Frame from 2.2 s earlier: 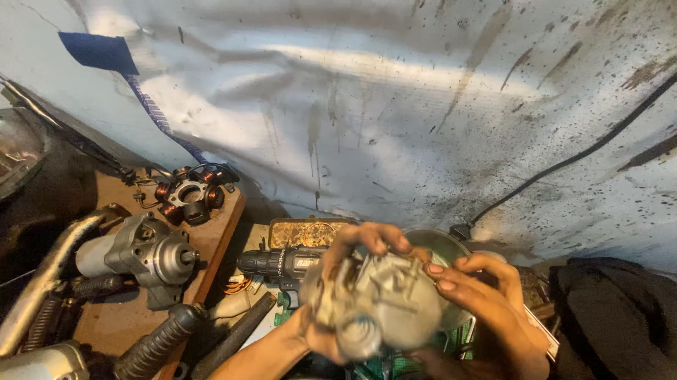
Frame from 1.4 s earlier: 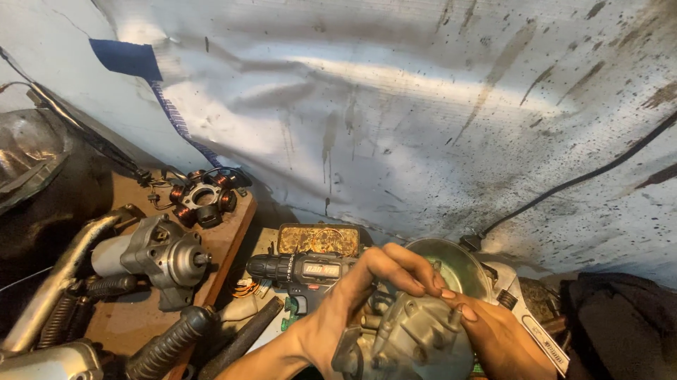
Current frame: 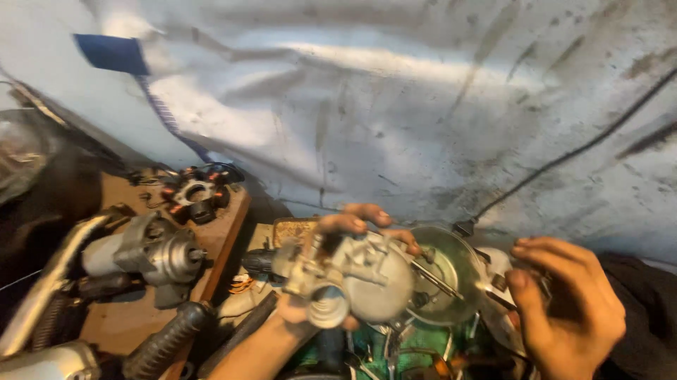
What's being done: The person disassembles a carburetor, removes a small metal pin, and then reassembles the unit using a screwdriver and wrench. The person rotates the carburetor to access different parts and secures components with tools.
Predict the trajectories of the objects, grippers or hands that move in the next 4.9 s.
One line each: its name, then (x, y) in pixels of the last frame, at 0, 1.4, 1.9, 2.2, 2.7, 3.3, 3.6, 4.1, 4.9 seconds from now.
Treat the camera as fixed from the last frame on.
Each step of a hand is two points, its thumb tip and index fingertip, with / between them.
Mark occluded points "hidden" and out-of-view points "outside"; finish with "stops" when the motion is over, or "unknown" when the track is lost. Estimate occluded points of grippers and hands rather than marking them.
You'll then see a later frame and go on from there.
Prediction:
silver metal carburetor: (347, 280) (377, 286) (427, 312) (428, 302) (423, 293) (361, 271) (350, 250) (354, 270) (359, 262)
small metal screw: hidden (453, 271) (455, 288) (450, 295) (433, 298) (377, 236) (351, 207) (352, 228) (358, 222)
left hand: (357, 325)/(362, 225) (349, 330)/(382, 230) (412, 319)/(417, 269) (411, 315)/(419, 288) (413, 315)/(419, 296) (378, 320)/(370, 210) (369, 299)/(355, 195) (351, 331)/(358, 212) (376, 313)/(360, 209)
right hand: (517, 264)/(527, 256) (464, 282)/(468, 257) (467, 297)/(477, 280) (457, 295)/(477, 280) (438, 307)/(457, 281) (500, 263)/(504, 243) (467, 299)/(464, 286) (451, 291)/(451, 258) (462, 295)/(456, 280)

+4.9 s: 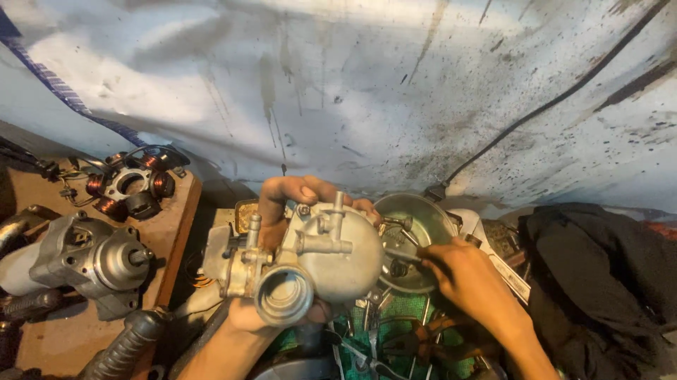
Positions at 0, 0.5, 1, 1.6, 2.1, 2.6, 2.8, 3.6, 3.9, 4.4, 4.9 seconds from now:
silver metal carburetor: (307, 256) (296, 257) (306, 244) (321, 209) (325, 212) (333, 263) (338, 235) (265, 228) (295, 246) (276, 305) outside
long steel screwdriver bit: (408, 256) (403, 251) (399, 246) stops
small metal screw: (303, 210) (293, 209) (303, 201) hidden hidden hidden hidden (255, 187) (294, 204) (275, 263) hidden
small metal screw: hidden hidden (394, 217) (371, 230) (373, 234) hidden hidden hidden hidden hidden hidden
left hand: (326, 314)/(307, 194) (308, 315)/(303, 193) (319, 298)/(311, 185) (329, 242)/(328, 184) (336, 244)/(314, 173) (349, 315)/(315, 207) (358, 286)/(326, 193) (297, 276)/(251, 175) (334, 286)/(293, 195) (301, 360)/(297, 325) outside/(189, 373)
right hand: (430, 266)/(423, 251) (398, 236)/(379, 222) (409, 220)/(409, 206) (389, 227)/(393, 218) (390, 234)/(389, 223) (386, 271)/(402, 254) (377, 259)/(398, 242) (470, 338)/(463, 324) (562, 290)/(571, 279) (443, 333)/(442, 318) (369, 322)/(361, 303)

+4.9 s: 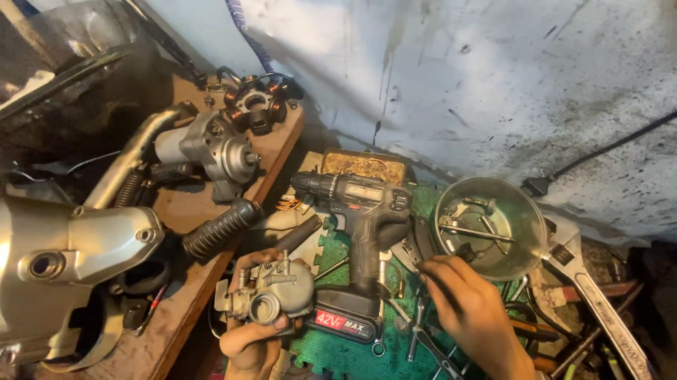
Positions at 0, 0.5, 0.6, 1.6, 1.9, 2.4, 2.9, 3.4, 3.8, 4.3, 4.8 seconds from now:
silver metal carburetor: (269, 293) (311, 277) (321, 270) (412, 147) (411, 151) (406, 149) (401, 151) (396, 154) (404, 158) (415, 168) (427, 160)
long steel screwdriver bit: (476, 233) (475, 236) (475, 235) (593, 79) (512, 167) (501, 167) (496, 191) (487, 195) (492, 195) (498, 189) (584, 192)
left hand: (282, 320)/(266, 262) (323, 306)/(307, 244) (333, 303)/(324, 236) (380, 173)/(440, 104) (370, 183)/(427, 106) (368, 178)/(428, 106) (382, 176)/(434, 117) (374, 187)/(429, 124) (380, 193)/(432, 126) (399, 196)/(440, 135) (406, 187)/(435, 93)
right hand: (426, 284)/(424, 264) (490, 246)/(489, 225) (494, 249)/(489, 225) (605, 175)/(595, 142) (538, 194)/(575, 167) (538, 208)/(545, 171) (537, 241)/(533, 199) (519, 255)/(513, 209) (536, 270)/(525, 221) (546, 264)/(538, 208) (592, 221)/(578, 207)

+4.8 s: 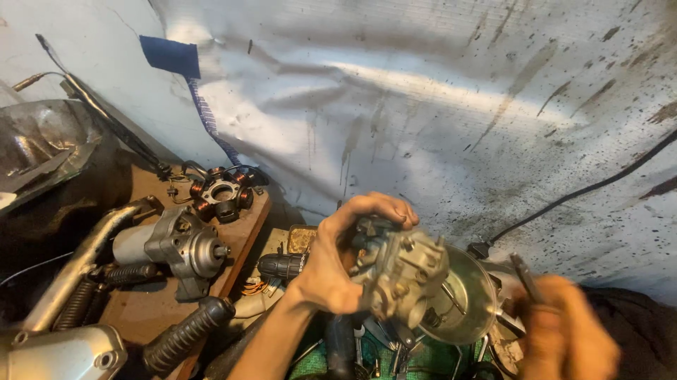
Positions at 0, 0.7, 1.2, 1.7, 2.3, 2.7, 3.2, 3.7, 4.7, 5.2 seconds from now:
silver metal carburetor: (400, 272) (432, 293) (431, 310) (409, 289) stops
long steel screwdriver bit: (526, 280) (540, 298) (519, 329) (470, 346) (469, 330) (465, 330) (466, 316) (467, 324) (460, 310) (459, 315)
small metal screw: hidden hidden hidden (429, 316) (427, 315) (423, 308) stops
left hand: (385, 298)/(398, 213) (425, 318)/(445, 229) (435, 350)/(449, 280) (408, 322)/(422, 253) (405, 322)/(416, 249) (404, 314)/(415, 246) (418, 319)/(412, 248) (416, 328)/(415, 253) (416, 325)/(414, 253) (419, 323)/(413, 253)
right hand: (537, 303)/(524, 287) (431, 349)/(483, 305) (463, 360)/(482, 326) outside/(493, 367) (490, 339)/(489, 314) (499, 357)/(498, 317) (473, 325)/(495, 313) (497, 356)/(497, 313) (486, 326)/(483, 286) (463, 346)/(482, 299)

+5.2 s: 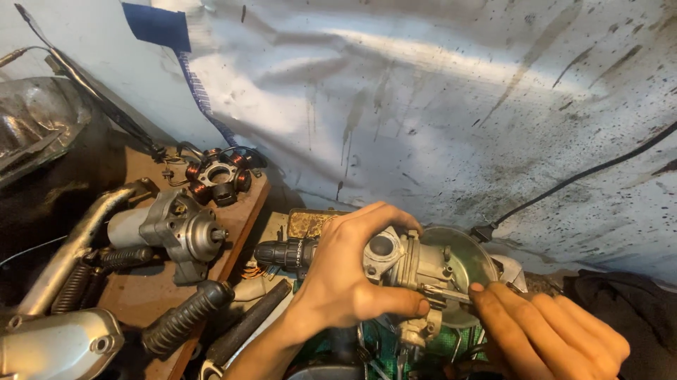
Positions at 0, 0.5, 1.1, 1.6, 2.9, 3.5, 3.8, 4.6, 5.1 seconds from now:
silver metal carburetor: (406, 271) (407, 273) (407, 273) (408, 273) (407, 272) (412, 274) (407, 272) (416, 276) (432, 284)
long steel screwdriver bit: (461, 297) (462, 297) (462, 296) (463, 297) (460, 293) (465, 294) (462, 290) (466, 297) (482, 230)
left hand: (421, 305)/(415, 234) (421, 306)/(416, 236) (420, 307)/(416, 236) (424, 308)/(418, 237) (422, 308)/(415, 237) (428, 309)/(420, 235) (423, 309)/(415, 235) (436, 314)/(421, 234) (443, 320)/(437, 243)
right hand: (465, 328)/(484, 280) (468, 310)/(490, 279) (476, 315)/(488, 278) (475, 295)/(488, 281) (487, 317)/(487, 277) (479, 307)/(488, 269) (494, 321)/(491, 276) (510, 295)/(517, 284) (486, 283)/(450, 235)

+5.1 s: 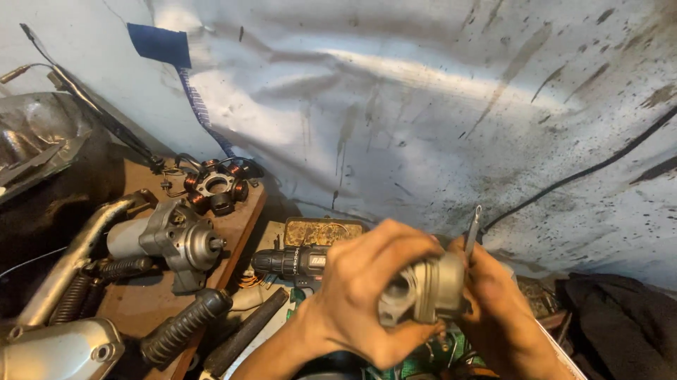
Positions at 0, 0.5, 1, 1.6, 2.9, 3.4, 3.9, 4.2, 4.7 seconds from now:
silver metal carburetor: (423, 288) (424, 276) (428, 296) (426, 290) (410, 275) (409, 273) (410, 274) stops
long steel screwdriver bit: (471, 236) (491, 284) (522, 355) (509, 364) (465, 301) stops
small metal screw: hidden hidden (443, 301) (444, 301) (421, 286) (423, 282) (421, 282) (426, 288) (426, 287)
left hand: (433, 321)/(425, 248) (443, 314)/(429, 209) (417, 337)/(439, 262) (429, 335)/(448, 260) (410, 311)/(420, 247) (415, 311)/(423, 246) (414, 308)/(422, 245) (416, 314)/(424, 248) (417, 314)/(425, 249)
right hand: (474, 287)/(441, 242) (418, 320)/(473, 290) (422, 352)/(494, 327) (433, 345)/(483, 327) (479, 309)/(487, 291) (484, 310)/(495, 280) (490, 322)/(492, 285) (498, 330)/(500, 289) (483, 317)/(489, 282)

